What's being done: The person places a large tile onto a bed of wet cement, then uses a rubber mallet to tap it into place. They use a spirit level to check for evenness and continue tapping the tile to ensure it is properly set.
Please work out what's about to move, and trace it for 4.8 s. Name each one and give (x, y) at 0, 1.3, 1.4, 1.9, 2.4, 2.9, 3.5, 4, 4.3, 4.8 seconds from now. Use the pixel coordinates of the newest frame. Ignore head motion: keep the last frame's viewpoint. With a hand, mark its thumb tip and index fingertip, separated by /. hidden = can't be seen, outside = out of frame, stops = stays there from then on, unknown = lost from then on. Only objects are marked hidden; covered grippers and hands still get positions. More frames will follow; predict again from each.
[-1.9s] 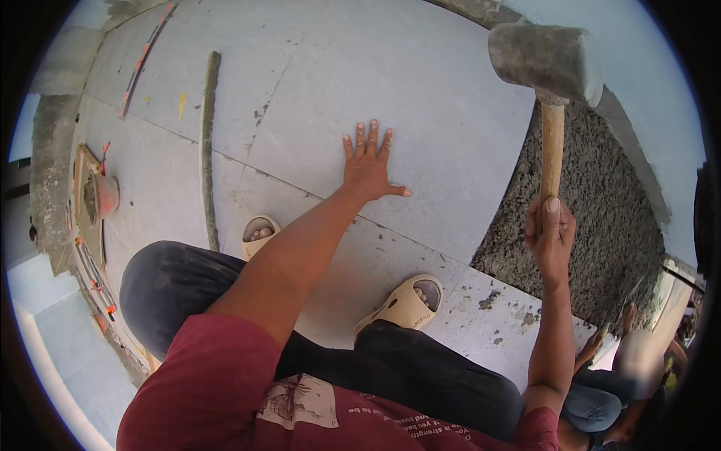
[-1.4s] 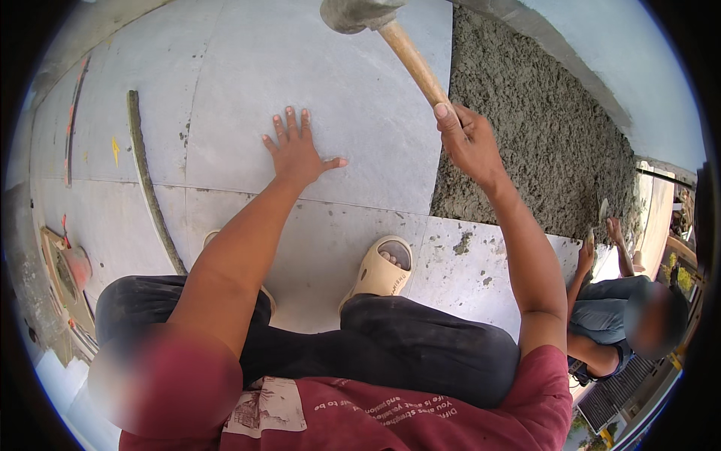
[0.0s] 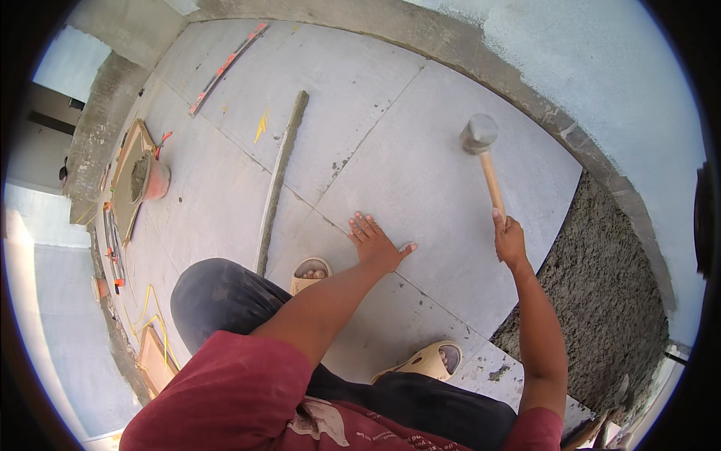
rubber mallet with wooden handle: (488, 167) (561, 97) (519, 141) (514, 177) (503, 127) (520, 108) (575, 131) (600, 199) (575, 207) (611, 148)
left hand: (412, 245)/(365, 217) (451, 238)/(436, 178) (453, 240)/(438, 179) (455, 236)/(442, 175) (456, 224)/(444, 163) (453, 224)/(441, 166) (452, 219)/(439, 159) (453, 219)/(444, 160) (448, 210)/(439, 153) (452, 220)/(436, 162)
right hand: (502, 199)/(500, 218) (530, 161)/(520, 176) (513, 179)/(510, 199) (524, 216)/(522, 233) (509, 163)/(508, 187) (522, 167)/(518, 193) (552, 196)/(540, 214) (563, 236)/(548, 246) (567, 213)/(551, 238) (593, 203)/(572, 218)

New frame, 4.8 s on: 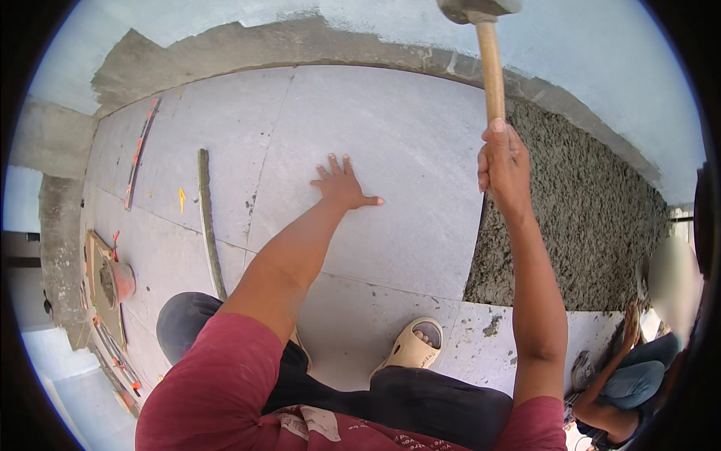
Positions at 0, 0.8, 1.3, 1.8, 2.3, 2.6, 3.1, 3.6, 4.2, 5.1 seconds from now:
rubber mallet with wooden handle: (489, 54) (457, 101) (477, 56) (411, 92) (418, 123) (498, 55) (509, 101) (479, 145) (434, 115) (541, 175)
left hand: (379, 204)/(343, 157) (386, 210)/(347, 166) (381, 183)/(348, 137) unknown
right hand: (494, 121)/(483, 148) (442, 135)/(432, 159) (441, 118)/(440, 133) (407, 135)/(416, 151) (436, 154)/(447, 173) (467, 130)/(463, 148) (471, 151)/(471, 172) (471, 176)/(475, 196) (460, 171)/(469, 200) (509, 240)/(494, 257)

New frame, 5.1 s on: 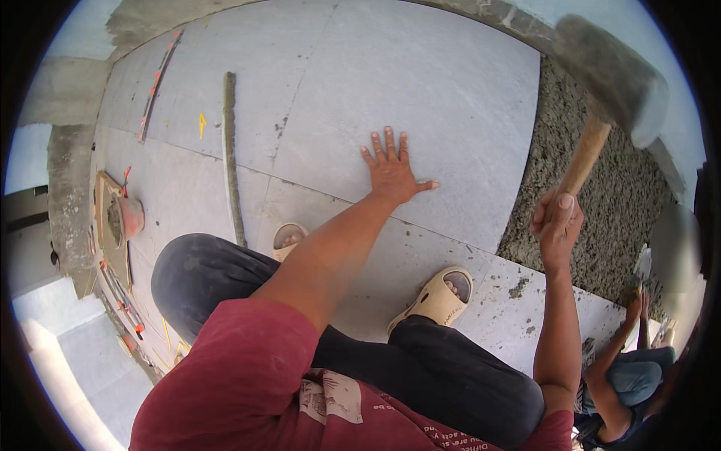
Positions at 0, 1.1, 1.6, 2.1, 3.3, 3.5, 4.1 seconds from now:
rubber mallet with wooden handle: (594, 133) (527, 59) (478, 28) (432, 48) outside (445, 59) (458, 31)
left hand: (434, 184)/(398, 134) (403, 166)/(358, 132) (413, 167)/(372, 120) unknown
right hand: (559, 191)/(538, 208) (502, 116)/(494, 137) (474, 73)/(472, 91) (448, 75)/(455, 97) (476, 52)/(474, 79) (460, 103)/(467, 124) (486, 87)/(489, 118)

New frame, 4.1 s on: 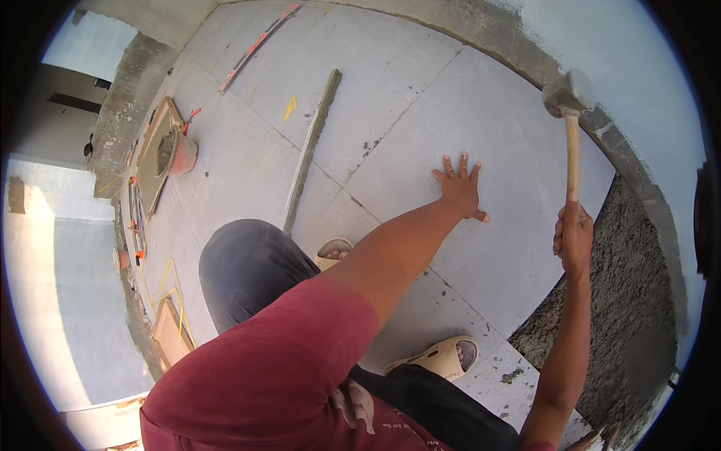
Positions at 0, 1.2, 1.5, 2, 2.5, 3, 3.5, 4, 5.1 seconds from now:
rubber mallet with wooden handle: (572, 138) (610, 223) (514, 147) (496, 130) (473, 152) (510, 154) (522, 164) (513, 214) (593, 239)
left hand: (486, 217)/(472, 164) (418, 205)/(376, 182) (411, 210)/(369, 189) (400, 219)/(359, 189) unknown
right hand: (574, 199)/(563, 226) (566, 283)/(550, 291) (527, 218)/(524, 246) (514, 210)/(515, 236) (497, 230)/(500, 248) (519, 234)/(511, 251) (515, 240)/(511, 252) (508, 254)/(508, 264) (580, 276)/(559, 296)

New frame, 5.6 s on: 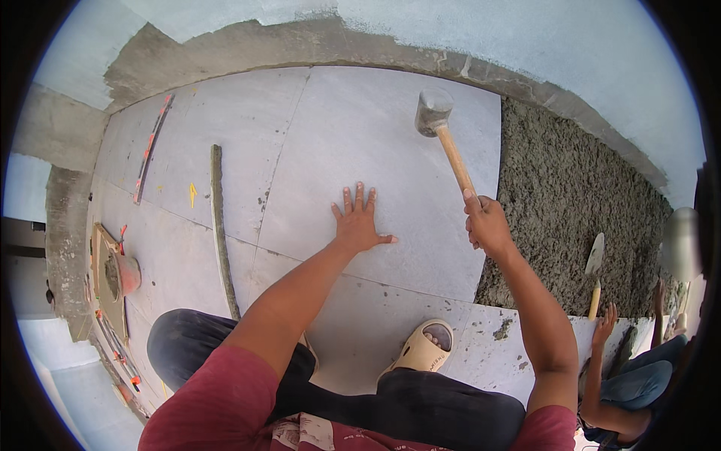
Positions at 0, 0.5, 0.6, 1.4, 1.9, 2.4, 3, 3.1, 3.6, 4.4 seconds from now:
rubber mallet with wooden handle: (448, 147) (399, 102) (379, 58) (404, 76) (387, 96) (388, 78) (426, 36) (463, 90) (463, 97) (381, 77)
left hand: (395, 243)/(372, 192) (370, 204)/(341, 155) (368, 207)/(338, 157) (380, 179)/(350, 130) (379, 180)/(350, 131) (378, 179)/(348, 130) (367, 184)/(338, 136) (368, 186)/(345, 135) (373, 183)/(345, 134) (376, 180)/(345, 132)
right hand: (466, 188)/(468, 214) (416, 134)/(428, 157) (408, 109)/(419, 134) (416, 121)/(426, 141) (407, 118)/(418, 140) (408, 118)/(419, 137) (440, 111)/(443, 132) (462, 144)/(464, 162) (472, 137)/(474, 160) (400, 122)/(410, 139)

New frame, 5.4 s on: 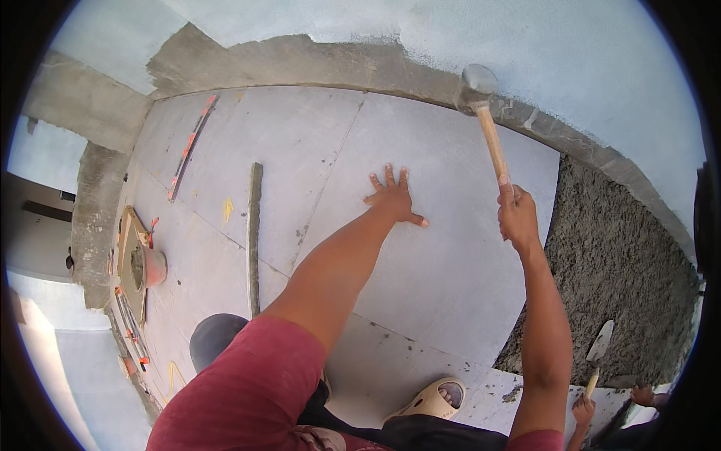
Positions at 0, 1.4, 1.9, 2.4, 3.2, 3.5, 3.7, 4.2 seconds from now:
rubber mallet with wooden handle: (489, 127) (470, 197) stops
red spirit level: (189, 147) (189, 147) (193, 150) (195, 148) (353, 190) (371, 201) (384, 218) (361, 196)
left hand: (426, 225)/(402, 167) (211, 260)/(207, 287) (218, 264)/(207, 291) (218, 261)/(208, 288) (194, 240)/(184, 241) (316, 189)/(335, 190) (380, 217)/(379, 215) (361, 207)/(351, 198)
right hand: (502, 179)/(502, 209) (289, 179)/(286, 167) (188, 172)/(181, 169) (188, 162)/(183, 165) (285, 259)/(283, 248) (306, 281)/(305, 271) (323, 297)/(315, 281) (468, 368)/(474, 356)

